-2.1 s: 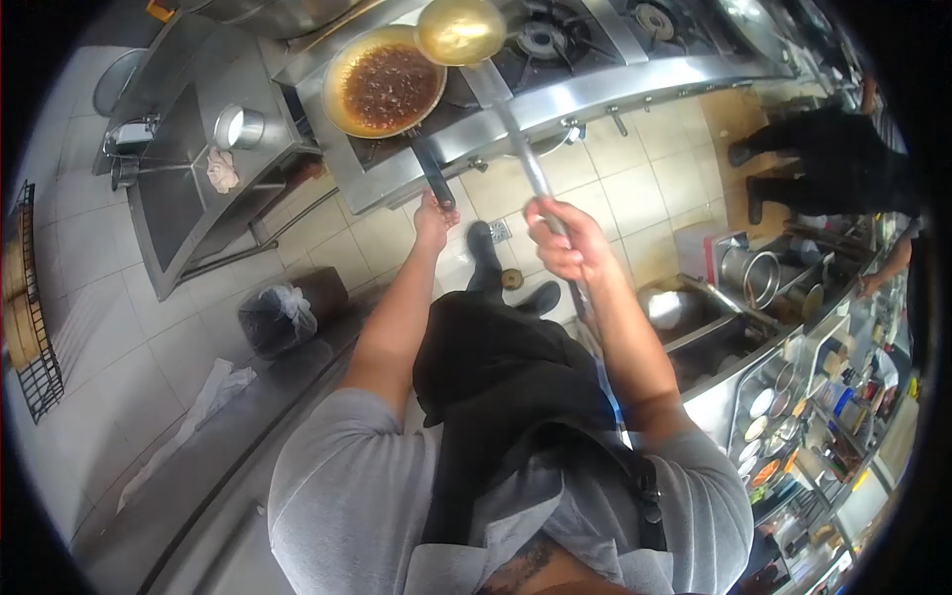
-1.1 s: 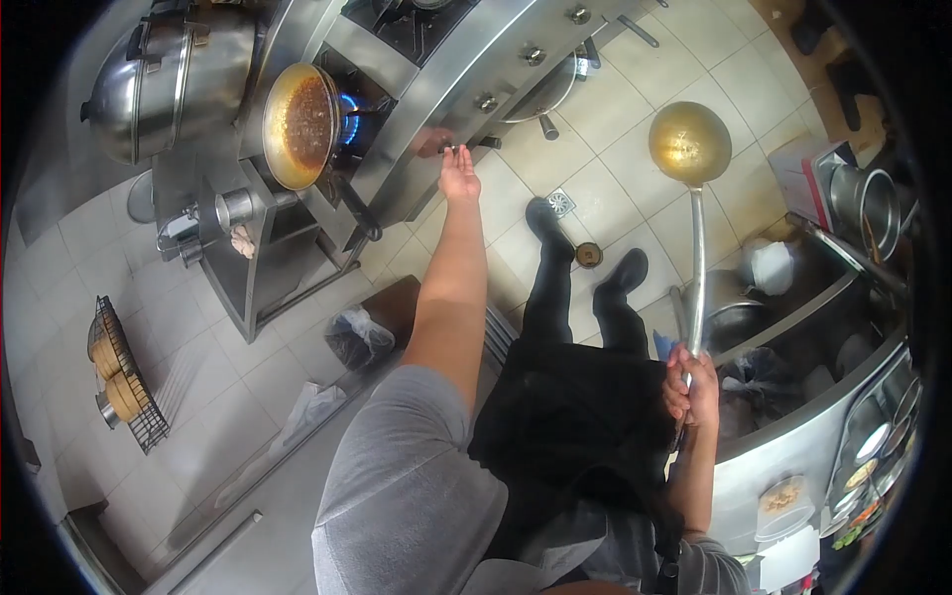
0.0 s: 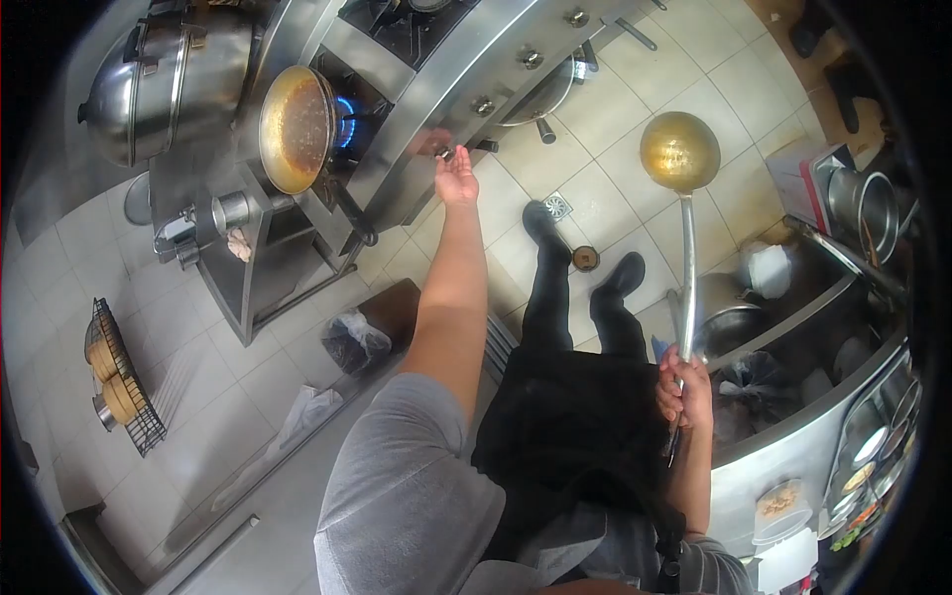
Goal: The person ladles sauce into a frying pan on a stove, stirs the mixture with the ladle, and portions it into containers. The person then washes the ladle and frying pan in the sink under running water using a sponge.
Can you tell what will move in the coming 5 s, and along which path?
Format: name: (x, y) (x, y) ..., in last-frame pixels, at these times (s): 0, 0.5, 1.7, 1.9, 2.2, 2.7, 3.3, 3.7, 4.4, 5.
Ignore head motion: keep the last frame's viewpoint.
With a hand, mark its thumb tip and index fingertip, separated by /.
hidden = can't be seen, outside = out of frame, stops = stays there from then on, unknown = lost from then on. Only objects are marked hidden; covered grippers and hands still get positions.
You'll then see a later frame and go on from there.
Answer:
long-handled metal ladle: (687, 238) (687, 237) (704, 240) (717, 233) (719, 233) (859, 288) hidden hidden hidden hidden
left hand: (434, 159)/(447, 152) (436, 158)/(447, 155) (446, 153)/(450, 157) (440, 153)/(447, 154) (445, 160)/(449, 158) (556, 215)/(559, 214) (804, 63)/(793, 60) unknown
right hand: (676, 356)/(671, 368) (674, 356)/(669, 367) (686, 367)/(683, 374) (697, 369)/(694, 376) (697, 361)/(692, 369) (799, 412)/(787, 414) (888, 416)/(883, 417) unknown

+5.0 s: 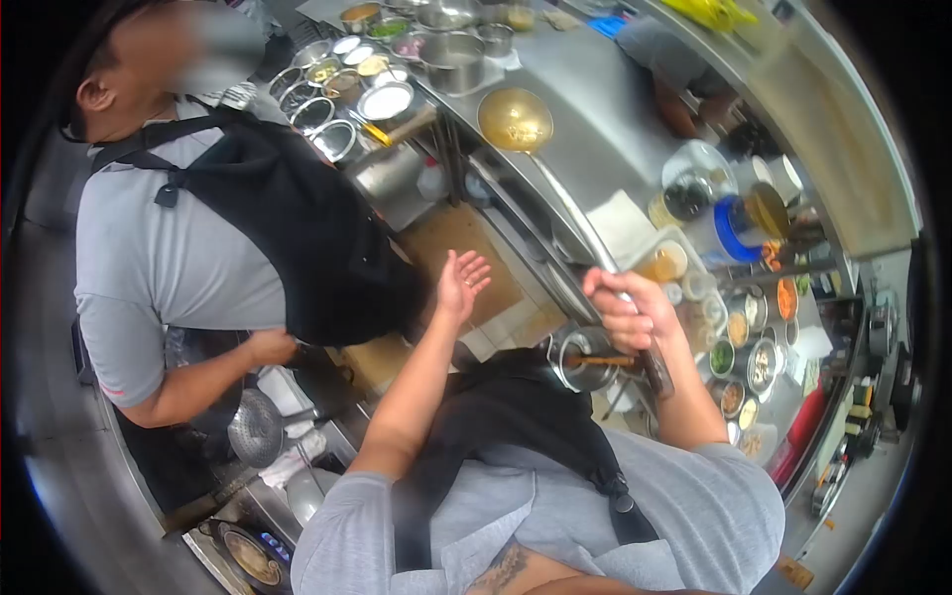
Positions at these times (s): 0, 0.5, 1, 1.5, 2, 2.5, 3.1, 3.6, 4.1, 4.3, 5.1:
long-handled metal ladle: (565, 201) outside (375, 5) outside outside outside (367, 3) outside stops
left hand: (450, 255)/(476, 256) (418, 205)/(426, 202) (384, 152)/(388, 155) (384, 136)/(388, 139) unknown
right hand: (609, 272)/(593, 288) (395, 7)/(392, 17) (385, 14)/(388, 18) (378, 1)/(379, 4) outside outside/(377, 4) (371, 6)/(372, 5) outside outside stops

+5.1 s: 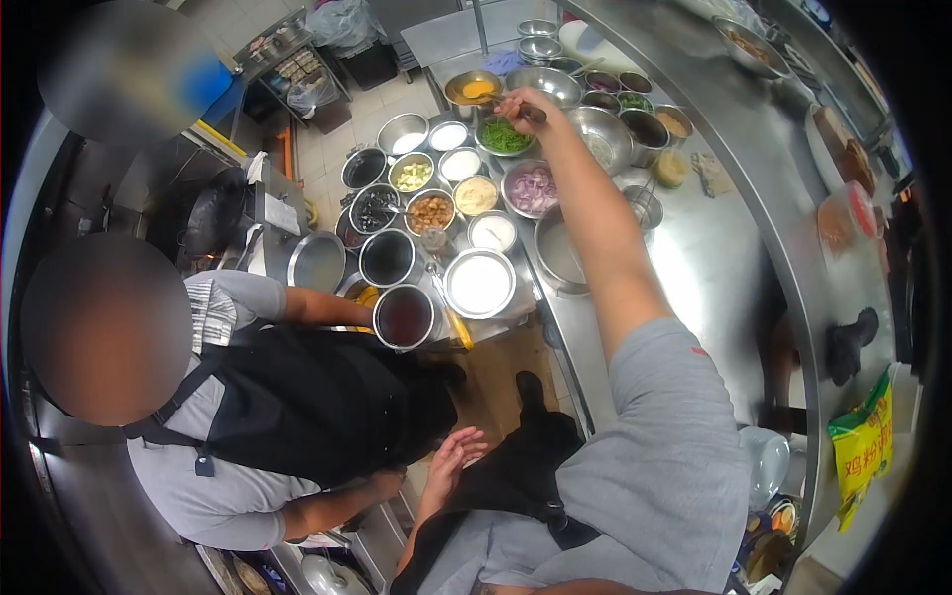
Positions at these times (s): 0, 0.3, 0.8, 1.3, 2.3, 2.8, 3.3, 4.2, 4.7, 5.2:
long-handled metal ladle: (489, 98) (504, 120) (560, 452) outside outside outside outside stops
left hand: (461, 449)/(472, 431) (456, 483)/(467, 464) (441, 552)/(455, 537) (467, 593)/(476, 583) outside outside outside outside stops
right hand: (505, 99)/(499, 106) (524, 122)/(516, 131) (595, 466)/(564, 463) outside outside outside outside stops

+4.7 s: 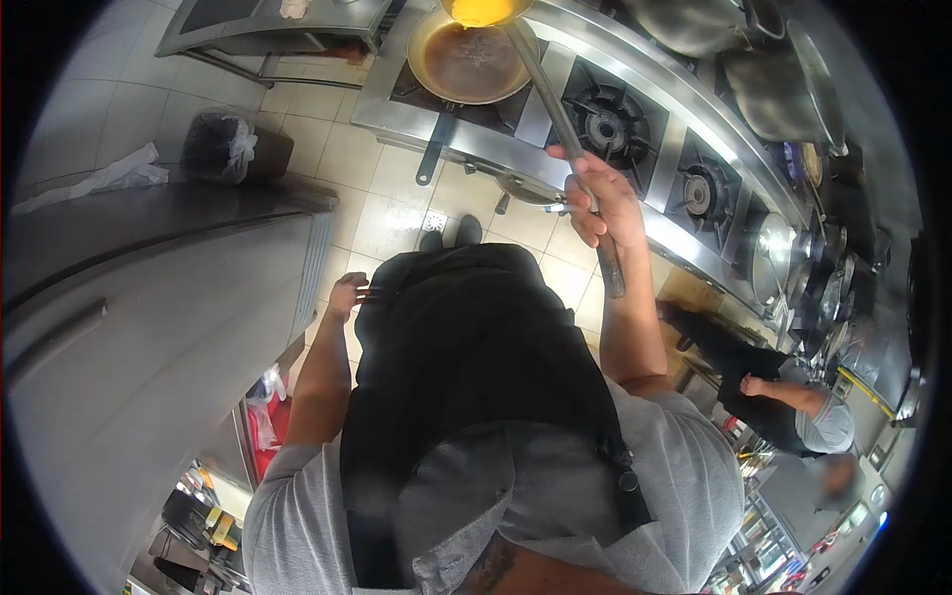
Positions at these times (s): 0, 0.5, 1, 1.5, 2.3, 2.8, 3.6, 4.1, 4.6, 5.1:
long-handled metal ladle: (538, 82) (534, 78) (507, 38) (555, 22) (555, 45) (562, 37) (584, 14) (621, 32) outside outside
right hand: (582, 165)/(554, 156) (577, 157)/(548, 150) (543, 94)/(515, 92) (582, 86)/(557, 80) (589, 116)/(563, 108) (595, 110)/(567, 101) (606, 67)/(579, 58) (648, 115)/(622, 103) (581, 45)/(558, 39) (566, 55)/(540, 48)

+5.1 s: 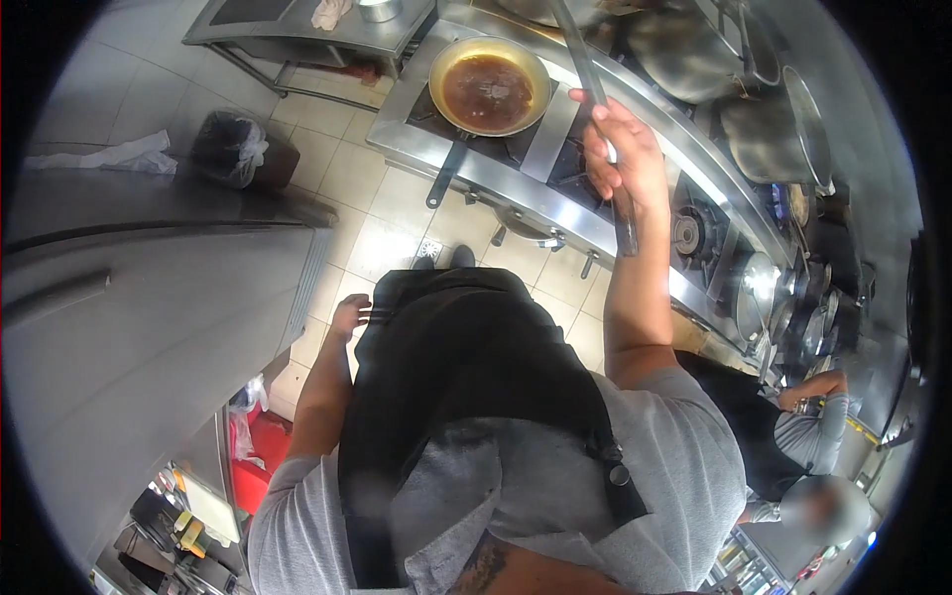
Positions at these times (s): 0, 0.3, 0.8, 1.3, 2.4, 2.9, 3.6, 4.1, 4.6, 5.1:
long-handled metal ladle: (577, 52) (614, 78) (660, 58) (524, 116) outside outside outside outside (274, 1) (265, 86)
left hand: (364, 300)/(368, 297) (368, 295)/(372, 292) (363, 272)/(367, 271) (361, 207)/(363, 209) (275, 108)/(281, 116) (277, 96)/(283, 104) (274, 72)/(283, 75) (279, 64)/(285, 67) (275, 18)/(280, 23) (276, 91)/(277, 93)
right hand: (601, 111)/(577, 100) (637, 165)/(614, 144) (653, 167)/(646, 135) (527, 206)/(537, 198) outside outside outside outside (254, 62)/(264, 49) (474, 197)/(480, 194)

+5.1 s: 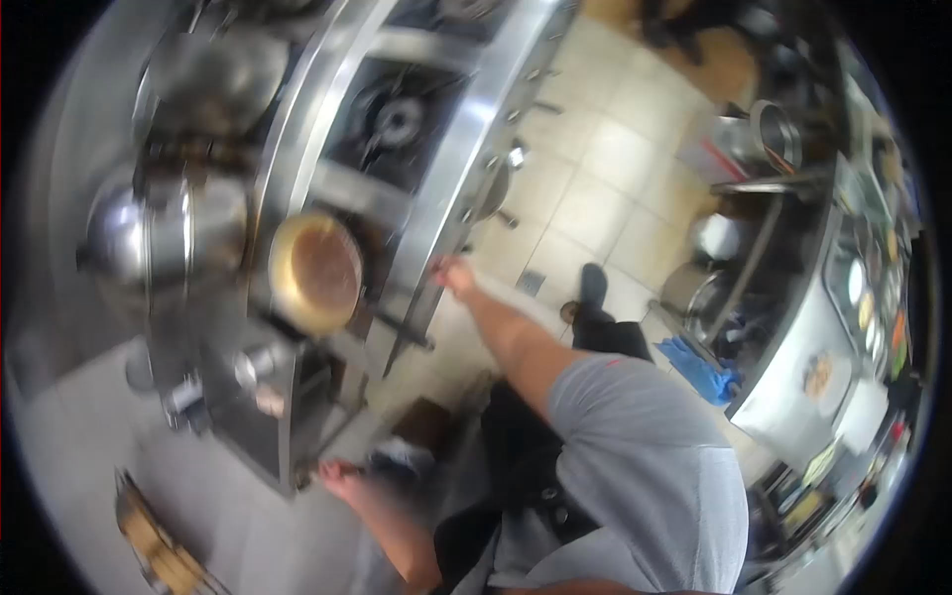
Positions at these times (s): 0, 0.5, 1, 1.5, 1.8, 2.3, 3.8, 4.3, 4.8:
long-handled metal ladle: (315, 475) (340, 470) (370, 465) (352, 467) (354, 464) (344, 450) (358, 442) (364, 443) (372, 443)
yellow stove lighter: hidden hidden hidden hidden (862, 231) (382, 292) (412, 271) hidden hidden
left hand: (321, 465)/(322, 464) (386, 299)/(402, 301) (357, 452)/(373, 459) (368, 467)/(377, 468) (380, 454)/(388, 455) (386, 457)/(394, 458) (372, 447)/(377, 441) (438, 274)/(454, 271) (386, 442)/(397, 430)

